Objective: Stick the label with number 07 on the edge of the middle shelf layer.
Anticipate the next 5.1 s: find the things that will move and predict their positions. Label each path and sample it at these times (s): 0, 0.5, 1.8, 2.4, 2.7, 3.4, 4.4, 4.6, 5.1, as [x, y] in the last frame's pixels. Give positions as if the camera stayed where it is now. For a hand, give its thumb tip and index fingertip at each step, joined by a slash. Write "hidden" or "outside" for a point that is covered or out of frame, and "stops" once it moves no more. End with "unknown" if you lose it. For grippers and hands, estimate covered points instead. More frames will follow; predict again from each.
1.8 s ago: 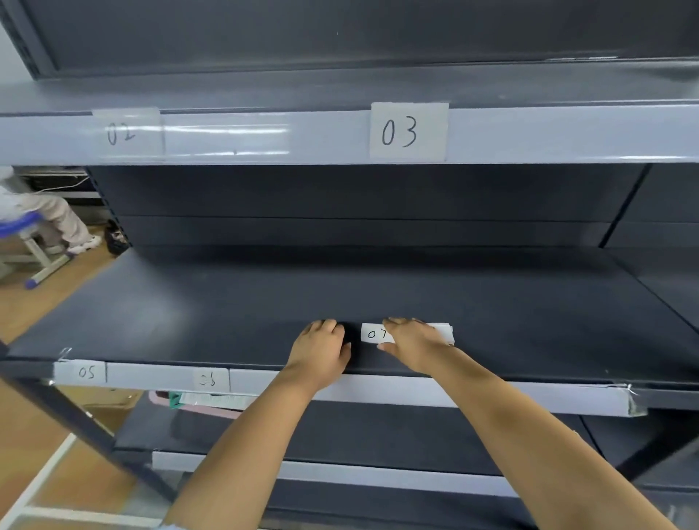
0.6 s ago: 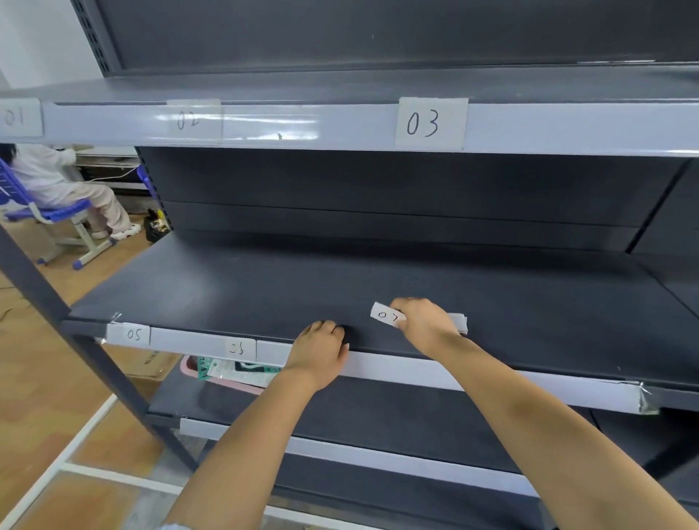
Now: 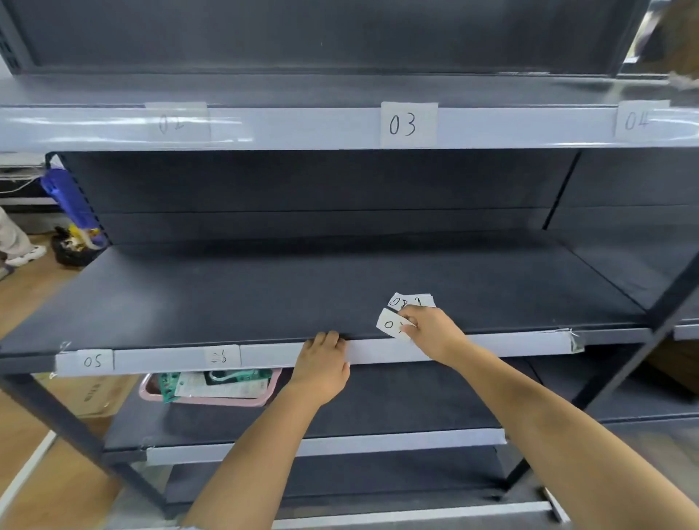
white paper label 07: [393, 325] [402, 326] [380, 326] [367, 336] [375, 347] stops
left hand: [347, 352]/[340, 335] [357, 357]/[346, 322] [363, 368]/[349, 341] [365, 362]/[353, 339] [365, 362]/[352, 337] [365, 363]/[353, 338] [363, 356]/[352, 348] [358, 353]/[350, 346] [372, 329]/[358, 325]
right hand: [406, 321]/[400, 320] [417, 324]/[409, 324] [391, 324]/[386, 323] [377, 328]/[377, 330] [382, 332]/[377, 333] [390, 340]/[383, 345] [396, 353]/[371, 327] [391, 346]/[373, 330] [403, 307]/[407, 293]

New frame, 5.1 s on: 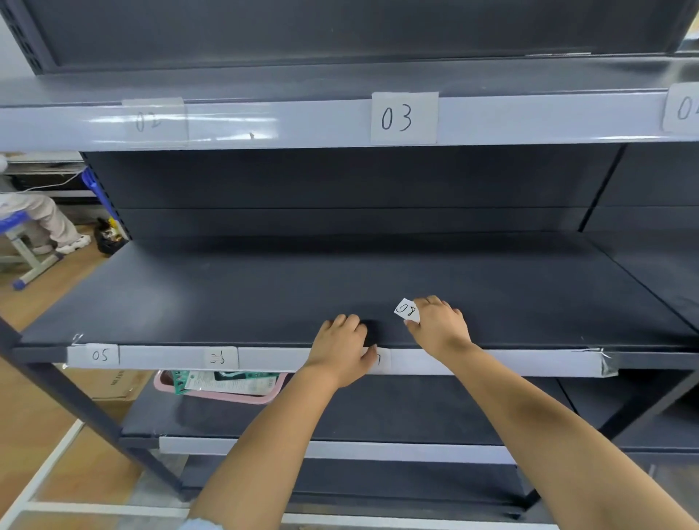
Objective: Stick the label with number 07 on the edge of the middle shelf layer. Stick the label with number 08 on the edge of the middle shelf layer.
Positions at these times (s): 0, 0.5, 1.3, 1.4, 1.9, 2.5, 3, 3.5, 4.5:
white paper label 08: [407, 310] [408, 309] [489, 355] [504, 361] [585, 336] [621, 344] [594, 340] [577, 335] [554, 338]
left hand: [372, 339]/[360, 332] [384, 336]/[370, 318] [426, 382]/[411, 356] [437, 389]/[422, 362] [520, 369]/[506, 338] [553, 373]/[533, 338] [548, 373]/[525, 329] [556, 384]/[531, 334] [553, 385]/[528, 346]
right hand: [409, 316]/[415, 301] [409, 312]/[413, 302] [492, 371]/[487, 334] [513, 379]/[499, 337] [598, 341]/[576, 315] [637, 341]/[615, 324] [608, 335]/[589, 323] [589, 332]/[571, 321] [564, 335]/[561, 332]

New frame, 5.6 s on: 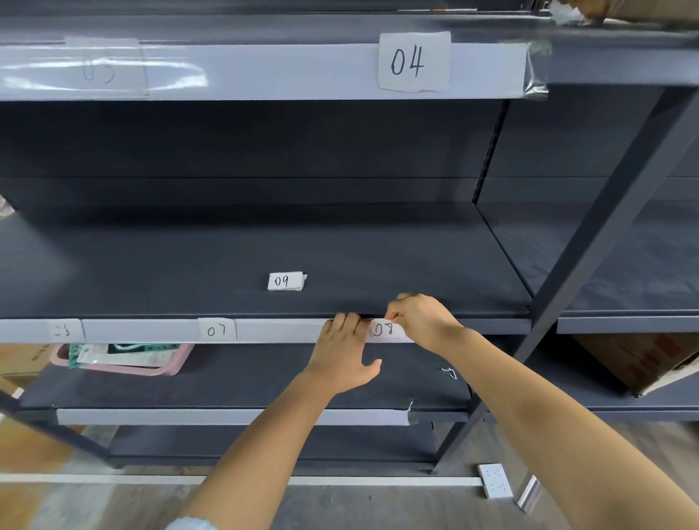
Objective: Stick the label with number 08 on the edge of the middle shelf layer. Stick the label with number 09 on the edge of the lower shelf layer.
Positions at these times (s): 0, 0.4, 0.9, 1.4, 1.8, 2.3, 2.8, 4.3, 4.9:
white paper label 09: [285, 281] [285, 281] [285, 281] [285, 281] [285, 281] [282, 280] [286, 271] [46, 407] outside
left hand: [382, 352]/[371, 313] [382, 351]/[372, 315] [381, 359]/[372, 317] [342, 360]/[331, 329] [306, 349]/[294, 321] [244, 279]/[237, 260] [236, 268]/[235, 249] [9, 442]/[19, 411] outside
right hand: [408, 315]/[391, 317] [415, 323]/[394, 316] [414, 329]/[396, 325] [404, 334]/[394, 324] [342, 314]/[341, 300] [273, 281]/[284, 259] [273, 281]/[285, 262] [8, 426]/[41, 381] outside

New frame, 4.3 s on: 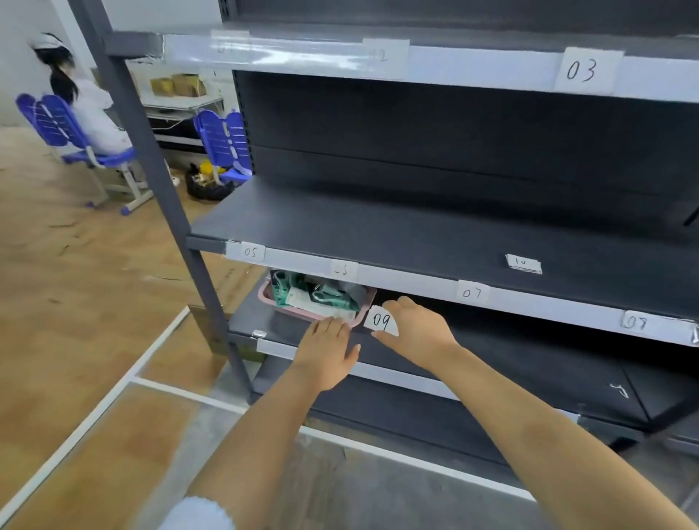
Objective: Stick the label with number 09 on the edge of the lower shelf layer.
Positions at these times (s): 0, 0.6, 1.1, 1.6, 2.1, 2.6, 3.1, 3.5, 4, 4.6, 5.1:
white paper label 09: [381, 320] [273, 306] [264, 322] [277, 336] [279, 339] [280, 338] [271, 335] [273, 339] [278, 346] stops
left hand: [358, 340]/[346, 321] [240, 326]/[242, 312] [229, 346]/[231, 334] [260, 357]/[260, 352] [269, 355]/[267, 342] [270, 359]/[266, 346] [269, 357]/[265, 350] [270, 353]/[269, 343] [269, 353]/[268, 344] [269, 353]/[268, 342] [264, 356]/[262, 350]
right hand: [374, 326]/[381, 300] [263, 308]/[281, 293] [258, 328]/[270, 312] [279, 334]/[280, 330] [281, 337]/[281, 333] [282, 336]/[284, 332] [277, 332]/[277, 329] [282, 337]/[280, 335] [287, 341]/[285, 339] [283, 342]/[283, 342] [283, 343]/[282, 347]

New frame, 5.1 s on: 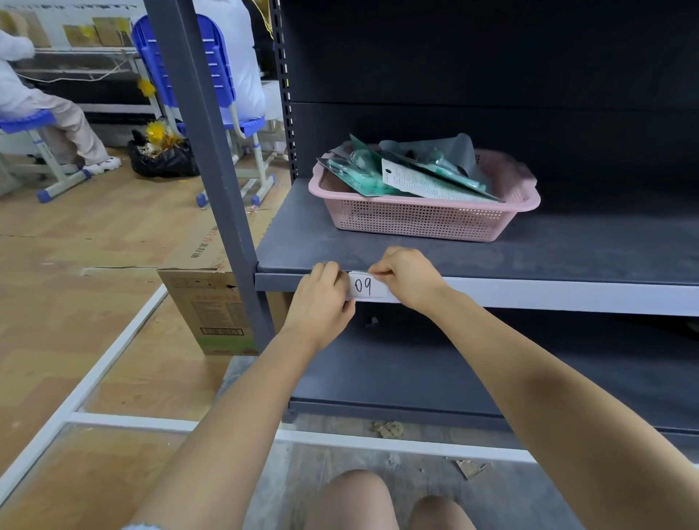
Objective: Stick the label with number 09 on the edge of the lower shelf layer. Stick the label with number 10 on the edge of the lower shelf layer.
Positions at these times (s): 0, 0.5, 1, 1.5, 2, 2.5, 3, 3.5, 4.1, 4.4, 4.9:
left hand: [344, 306]/[337, 295] [343, 307]/[335, 297] [340, 306]/[335, 298] [352, 293]/[344, 298] [538, 35]/[507, 51] unknown
right hand: [381, 273]/[377, 282] [394, 279]/[380, 278] [394, 285]/[380, 278] [391, 299]/[383, 269] [581, 154]/[571, 101] unknown

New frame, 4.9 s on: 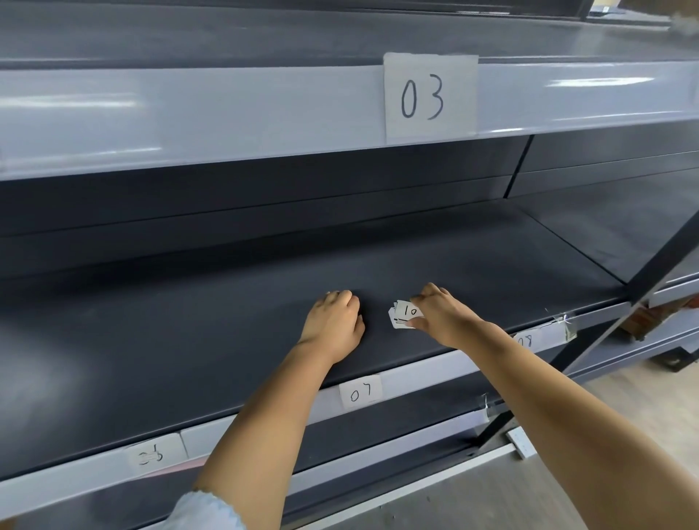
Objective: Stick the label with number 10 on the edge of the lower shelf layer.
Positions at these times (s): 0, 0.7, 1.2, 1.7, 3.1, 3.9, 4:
white paper label 10: [410, 310] [407, 306] [409, 346] outside [235, 498] [215, 502] [212, 505]
left hand: [360, 309]/[352, 305] [359, 310]/[350, 305] [361, 358]/[351, 344] outside [212, 529]/[198, 500] outside/[198, 519] outside/[198, 525]
right hand: [409, 318]/[415, 305] [405, 316]/[408, 293] [402, 361]/[407, 323] outside [238, 500]/[231, 485] [218, 500]/[214, 499] [215, 501]/[213, 502]

